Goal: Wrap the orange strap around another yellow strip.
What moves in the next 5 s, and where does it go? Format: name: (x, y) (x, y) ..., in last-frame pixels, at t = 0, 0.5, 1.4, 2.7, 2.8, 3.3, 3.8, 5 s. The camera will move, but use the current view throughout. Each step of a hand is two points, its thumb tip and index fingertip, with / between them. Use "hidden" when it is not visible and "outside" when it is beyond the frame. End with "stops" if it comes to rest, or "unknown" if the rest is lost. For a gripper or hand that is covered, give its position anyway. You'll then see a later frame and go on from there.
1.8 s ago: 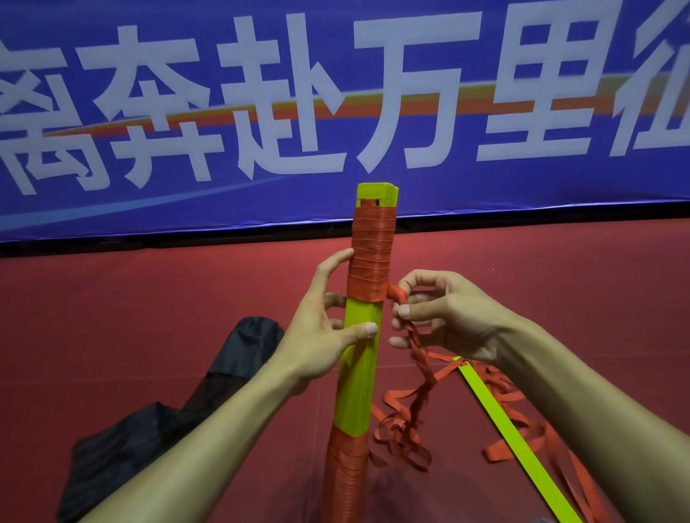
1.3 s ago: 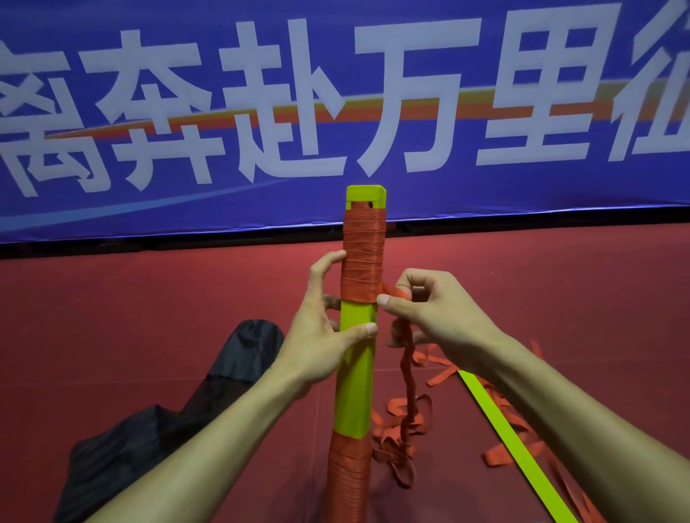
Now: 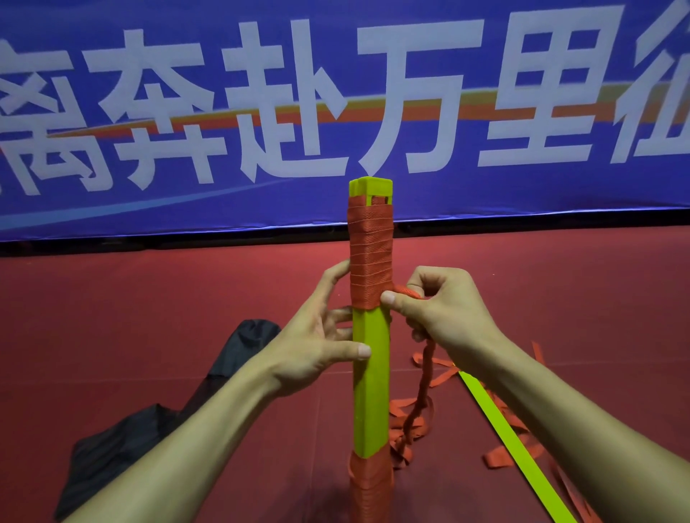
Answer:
bundle of yellow strips wrapped in orange: (371, 349) (368, 355) (360, 352) (357, 354) (358, 356) (361, 351) (376, 352) (360, 351)
left hand: (379, 352)/(369, 262) (382, 353)/(364, 264) (376, 355)/(357, 264) (368, 338)/(348, 259) (372, 340)/(351, 261) (395, 341)/(346, 250) (376, 347)/(362, 257) (371, 338)/(357, 262)
right hand: (381, 291)/(417, 303) (384, 297)/(400, 304) (388, 327)/(407, 314) (379, 309)/(405, 310) (376, 307)/(409, 311) (368, 293)/(410, 310) (383, 291)/(408, 297) (381, 309)/(409, 312)

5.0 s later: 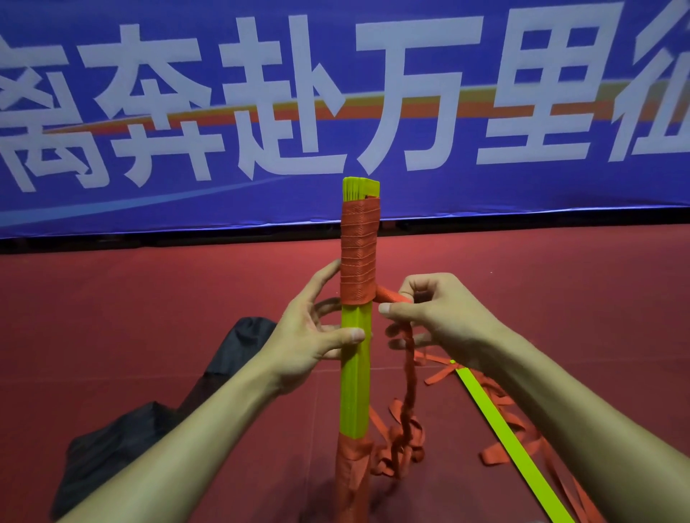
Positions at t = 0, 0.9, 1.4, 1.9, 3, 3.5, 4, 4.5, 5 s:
bundle of yellow strips wrapped in orange: (356, 349) (361, 346) (355, 342) (371, 346) (358, 348) stops
orange strap: (410, 367) (416, 362) (411, 361) (409, 360) (411, 364) (425, 366) (436, 365) (428, 366) (433, 369)
left hand: (367, 336)/(353, 259) (392, 330)/(372, 270) (393, 332)/(375, 284) (372, 341)/(371, 278) (370, 342)/(356, 268) (362, 337)/(350, 268) (360, 340)/(351, 271) (366, 341)/(349, 271) (374, 333)/(353, 270)
right hand: (377, 307)/(405, 310) (367, 287)/(399, 302) (358, 288)/(398, 303) (377, 291)/(408, 297) (377, 296)/(398, 301) (391, 318)/(389, 303) (392, 323)/(401, 309) (386, 306)/(409, 308) (363, 301)/(406, 310)

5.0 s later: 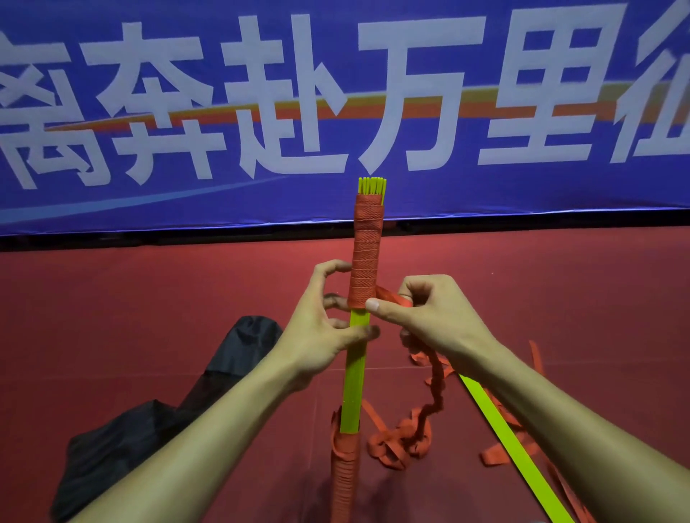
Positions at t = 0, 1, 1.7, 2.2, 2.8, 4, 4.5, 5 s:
orange strap: (436, 369) (400, 360) (418, 365) (412, 372) (444, 370) (418, 372) (423, 372) (424, 370)
left hand: (376, 332)/(356, 269) (384, 337)/(369, 277) (376, 351)/(355, 261) (369, 347)/(346, 268) (368, 350)/(349, 273) (372, 346)/(353, 274) (379, 341)/(364, 291) (374, 353)/(356, 273)
right hand: (366, 300)/(409, 310) (365, 291)/(414, 303) (373, 294)/(406, 300) (384, 308)/(391, 311) (388, 322)/(407, 315) (361, 298)/(404, 313) (366, 300)/(394, 311) (373, 287)/(406, 305)

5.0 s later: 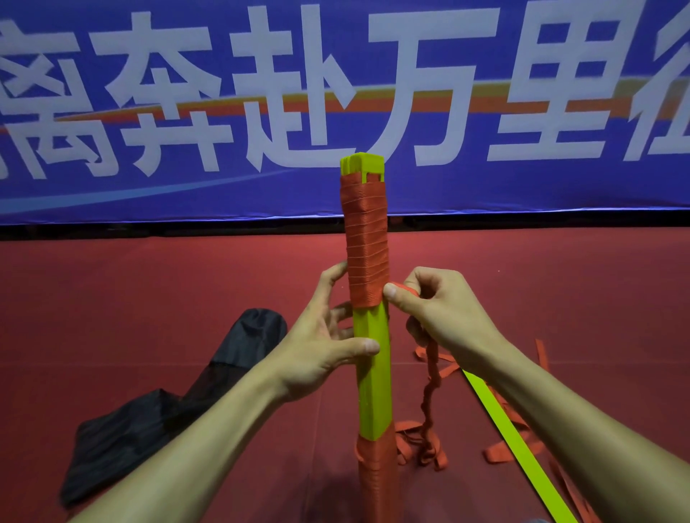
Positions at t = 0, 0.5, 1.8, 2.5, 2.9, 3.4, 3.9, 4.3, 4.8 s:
bundle of yellow strips wrapped in orange: (372, 339) (363, 340) (354, 343) (360, 344) (356, 348) (374, 346) (360, 348) (358, 348) (353, 348)
orange strap: (433, 367) (426, 364) (431, 367) (416, 368) (410, 369) (419, 366) (423, 371) (418, 369) (429, 367)
left hand: (382, 347)/(366, 267) (372, 349)/(359, 270) (369, 346)/(354, 272) (391, 337)/(356, 265) (389, 345)/(368, 293) (386, 360)/(367, 268) (374, 354)/(356, 267) (369, 352)/(354, 270) (365, 355)/(349, 274)
right hand: (383, 282)/(416, 300) (395, 293)/(401, 299) (402, 304)/(410, 304) (365, 295)/(411, 312) (366, 304)/(399, 309) (385, 299)/(399, 297) (393, 310)/(395, 307) (396, 303)/(385, 299) (397, 311)/(417, 305)

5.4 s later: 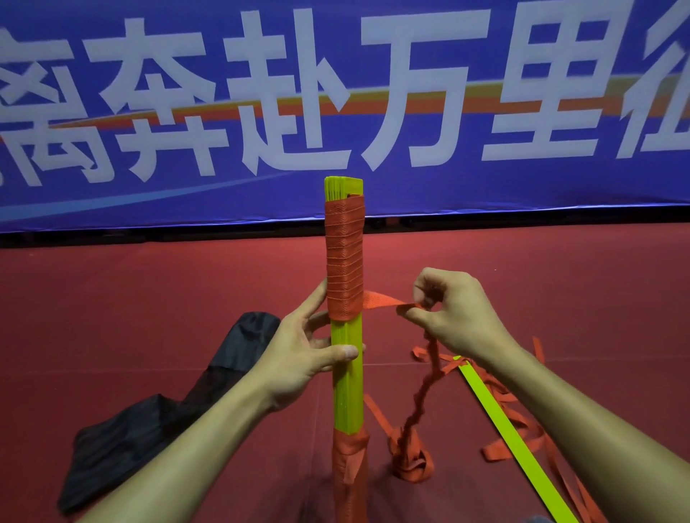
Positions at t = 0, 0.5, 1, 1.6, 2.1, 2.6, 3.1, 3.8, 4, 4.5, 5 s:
bundle of yellow strips wrapped in orange: (347, 348) (344, 348) (350, 345) (352, 345) (363, 346) (353, 345) (352, 349) (351, 349) (351, 349) (348, 345) (354, 344)
orange strap: (434, 364) (418, 364) (437, 372) (422, 375) (399, 366) (398, 366) (410, 370) (405, 369) (420, 371) (407, 373) (404, 375)
left hand: (357, 355)/(341, 277) (355, 352)/(340, 274) (368, 337)/(344, 266) (394, 329)/(347, 261) (369, 344)/(364, 283) (354, 340)/(345, 277) (357, 350)/(344, 283) (356, 353)/(342, 282) (354, 348)/(342, 278) (364, 327)/(337, 259) (376, 325)/(349, 254)
right hand: (399, 309)/(420, 306) (394, 303)/(411, 304) (382, 306)/(398, 313) (357, 298)/(389, 307) (372, 302)/(386, 303) (386, 298)/(386, 297) (390, 307)/(417, 304) (389, 314)/(391, 303) (391, 309)/(408, 314) (370, 309)/(401, 312) (350, 302)/(403, 314)

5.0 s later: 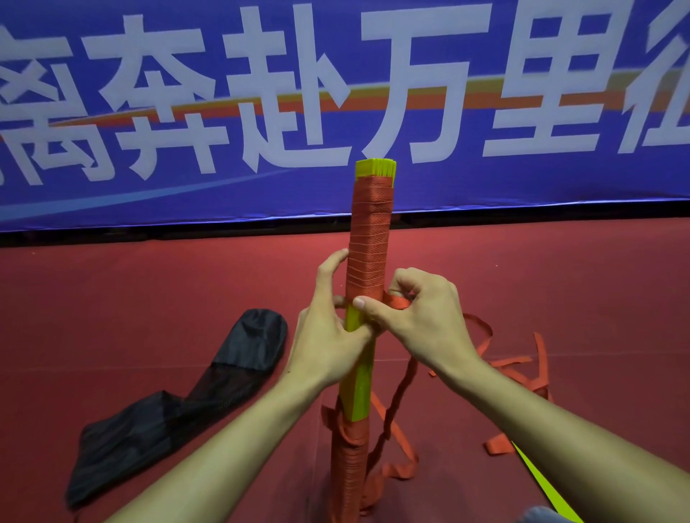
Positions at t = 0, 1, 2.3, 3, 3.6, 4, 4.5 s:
orange strap: (411, 369) (428, 365) (404, 362) (439, 365) (414, 366) stops
left hand: (382, 320)/(355, 249) (380, 350)/(361, 258) (362, 341)/(340, 259) (369, 346)/(349, 265) (385, 326)/(359, 250) (394, 328)/(367, 282) (377, 338)/(360, 263)
right hand: (356, 297)/(409, 308) (377, 289)/(411, 296) (400, 302)/(428, 304) (396, 306)/(402, 307) (358, 298)/(399, 311) (363, 297)/(385, 302) (374, 296)/(386, 296)

